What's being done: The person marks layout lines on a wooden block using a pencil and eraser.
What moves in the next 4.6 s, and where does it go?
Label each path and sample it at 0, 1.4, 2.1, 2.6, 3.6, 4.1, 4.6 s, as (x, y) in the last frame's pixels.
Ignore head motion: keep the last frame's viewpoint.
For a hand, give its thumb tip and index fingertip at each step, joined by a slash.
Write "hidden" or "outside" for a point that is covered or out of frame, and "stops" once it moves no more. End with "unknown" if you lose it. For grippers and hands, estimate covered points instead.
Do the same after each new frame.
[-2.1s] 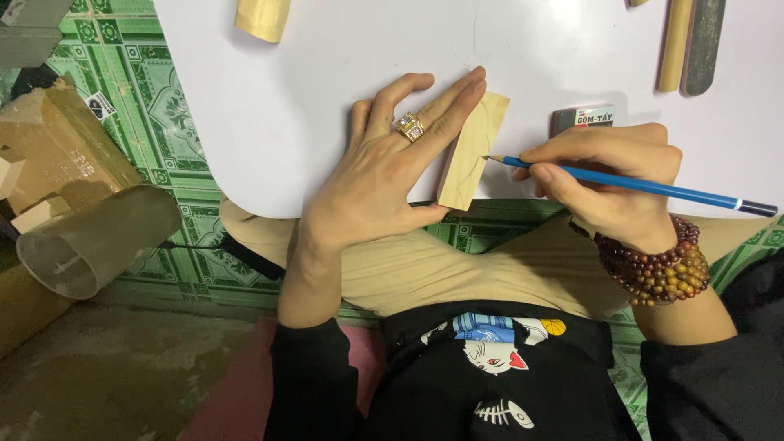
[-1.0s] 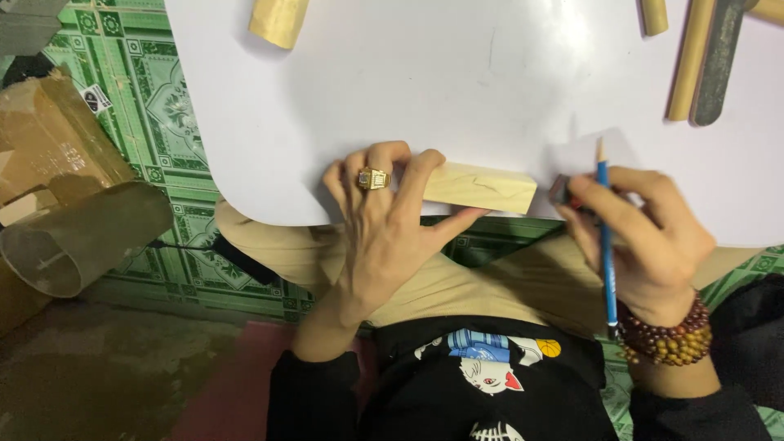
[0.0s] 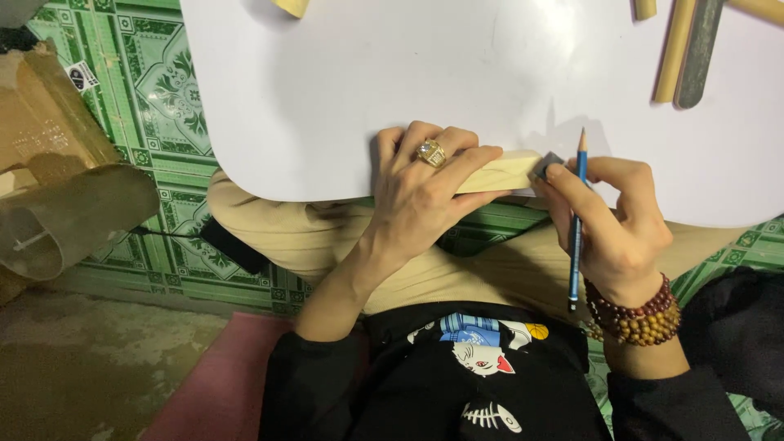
blue pencil: (577, 220) (638, 222) (643, 223) (663, 211) (591, 200) (620, 199) (589, 204)
dark eraser in printed sleeve: (552, 170) (619, 110) (619, 110) (619, 110) (553, 143) (585, 137) (551, 143)
left hand: (511, 187)/(495, 154) (516, 170)/(495, 149) (515, 173)/(496, 153) (519, 174)/(494, 152) (515, 165)/(499, 141) stops
right hand: (545, 172)/(553, 167) (576, 176)/(572, 173) (580, 176)/(573, 173) (648, 156)/(626, 146) (556, 158)/(565, 138) (587, 152)/(608, 129) (551, 162)/(559, 148)

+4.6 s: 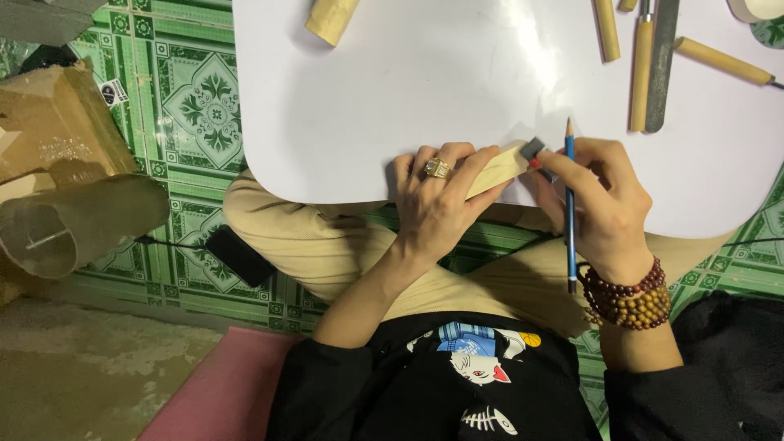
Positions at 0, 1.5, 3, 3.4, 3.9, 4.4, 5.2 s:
blue pencil: (571, 206) (637, 181) (637, 179) (640, 181) (630, 201) (631, 203) (615, 200)
dark eraser in printed sleeve: (537, 154) (582, 130) stops
left hand: (507, 170)/(494, 149) (506, 163)/(491, 145) (506, 163)/(490, 144) (506, 166)/(493, 145) (484, 193)/(465, 159) (504, 183)/(503, 146) (502, 180)/(501, 147)
right hand: (537, 170)/(544, 157) (564, 145)/(562, 143) (568, 135)/(562, 142) (572, 135)/(566, 142) (578, 150)/(567, 137) (567, 166)/(565, 162) (548, 159)/(548, 154)

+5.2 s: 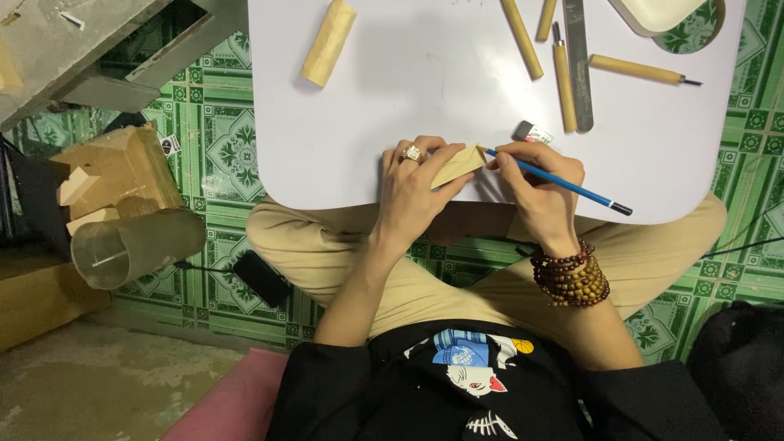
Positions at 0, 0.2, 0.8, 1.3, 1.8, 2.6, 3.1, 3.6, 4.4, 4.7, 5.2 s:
rectangular wooden block: (456, 165) (461, 171) (446, 154) (432, 163) (427, 161) (441, 159) (443, 146) stops
blue pencil: (556, 180) (580, 178) (569, 194) (547, 191) (538, 186) (538, 171) (497, 204) (494, 210) (544, 182) stops
dark eraser in printed sleeve: (533, 135) (533, 135) (533, 135) (533, 135) (533, 135) (528, 144) (471, 178) (469, 182) (544, 138) stops
left hand: (468, 176)/(461, 148) (470, 182)/(471, 151) (447, 173)/(462, 153) (433, 181)/(447, 169) (433, 175)/(447, 169) (477, 194)/(414, 128) (469, 192)/(421, 111) (477, 198)/(425, 112) (467, 189)/(419, 113) (470, 189)/(420, 113) (470, 191)/(427, 113)
right hand: (496, 151)/(496, 148) (531, 145)/(525, 140) (510, 167)/(503, 165) (477, 181)/(480, 187) (472, 179)/(475, 188) (516, 145)/(519, 129) (466, 184)/(460, 171) (472, 192)/(461, 174) (493, 163)/(487, 168) (487, 167)/(487, 167) (487, 169)/(489, 172)

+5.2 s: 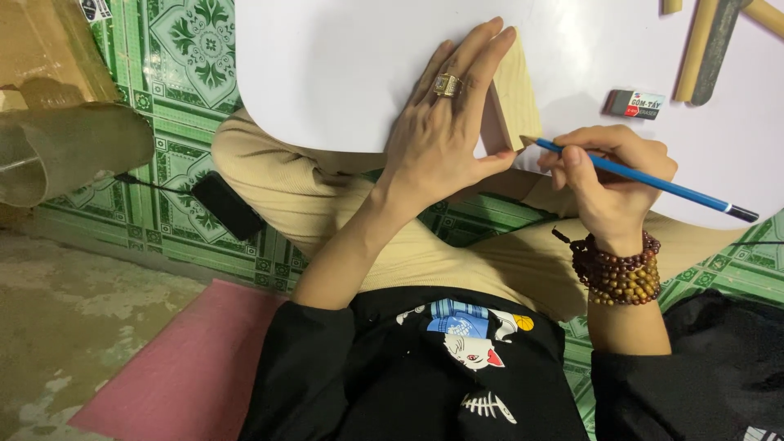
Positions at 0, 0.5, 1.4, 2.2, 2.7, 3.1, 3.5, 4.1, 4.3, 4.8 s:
rectangular wooden block: (513, 92) (515, 93) (533, 111) (534, 148) (544, 123) (540, 121) (536, 122) (527, 106) (525, 105) (529, 98)
blue pencil: (637, 178) (641, 173) (597, 181) (581, 204) (603, 140) (617, 126) (625, 148) (611, 130) (606, 129) (633, 185)
left hand: (516, 154)/(506, 39) (515, 148)/(505, 41) (534, 176)/(512, 98) (535, 190)/(532, 101) (509, 178)/(518, 129) (520, 166)/(507, 114) (528, 162)/(518, 101) (497, 157)/(492, 112) (499, 155)/(492, 108) (497, 150)/(494, 107)
right hand: (568, 140)/(563, 141) (570, 140)/(563, 139) (535, 158)/(560, 109) (543, 163)/(579, 146) (585, 115)/(583, 95) (577, 105)/(610, 71) (595, 109)/(596, 77) (562, 90)/(584, 62) (560, 87)/(583, 57) (605, 146)/(597, 120)

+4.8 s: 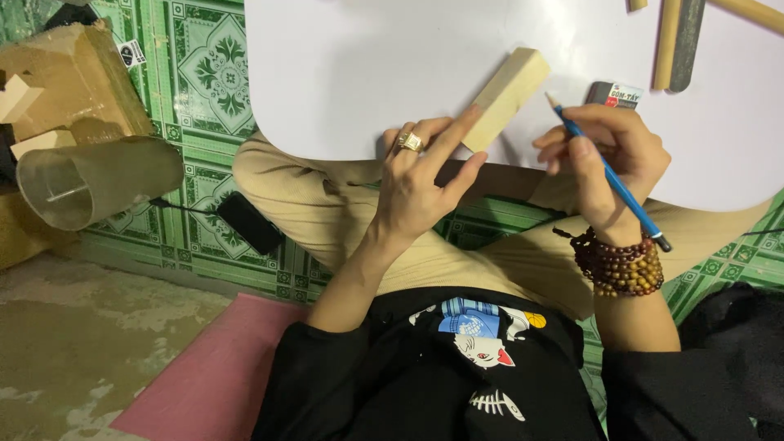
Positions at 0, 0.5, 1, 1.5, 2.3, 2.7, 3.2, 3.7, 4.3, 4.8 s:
blue pencil: (608, 172) (552, 165) (611, 183) (592, 184) (603, 164) (621, 163) (635, 167) (625, 149) (615, 148) (614, 147)
left hand: (481, 150)/(472, 111) (494, 164)/(469, 134) (487, 144)/(461, 122) (480, 141)/(461, 119) (484, 144)/(459, 125) (502, 143)/(477, 113) (508, 141)/(473, 138) (490, 141)/(465, 135) stops
right hand: (576, 137)/(569, 116) (499, 153)/(529, 114) (555, 155)/(545, 149) (533, 167)/(532, 160) (561, 140)/(552, 132) (571, 136)/(563, 131) (594, 128)/(579, 129) (557, 128)/(555, 126) (548, 126)/(544, 125) (548, 127)/(542, 125)

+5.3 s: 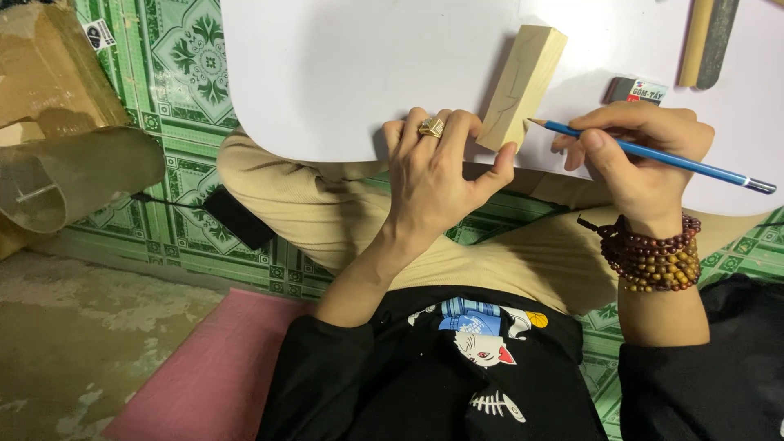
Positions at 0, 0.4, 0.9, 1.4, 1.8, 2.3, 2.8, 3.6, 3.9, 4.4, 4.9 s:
right hand: (585, 126)/(575, 127) (581, 128)/(574, 127) (578, 126)/(572, 125) (574, 125)/(570, 127) (575, 131)/(570, 127) (572, 128)/(562, 126) (560, 149)/(554, 151) (579, 123)/(567, 127) (578, 126)/(570, 128) (569, 135)/(562, 134) (571, 133)/(563, 134)

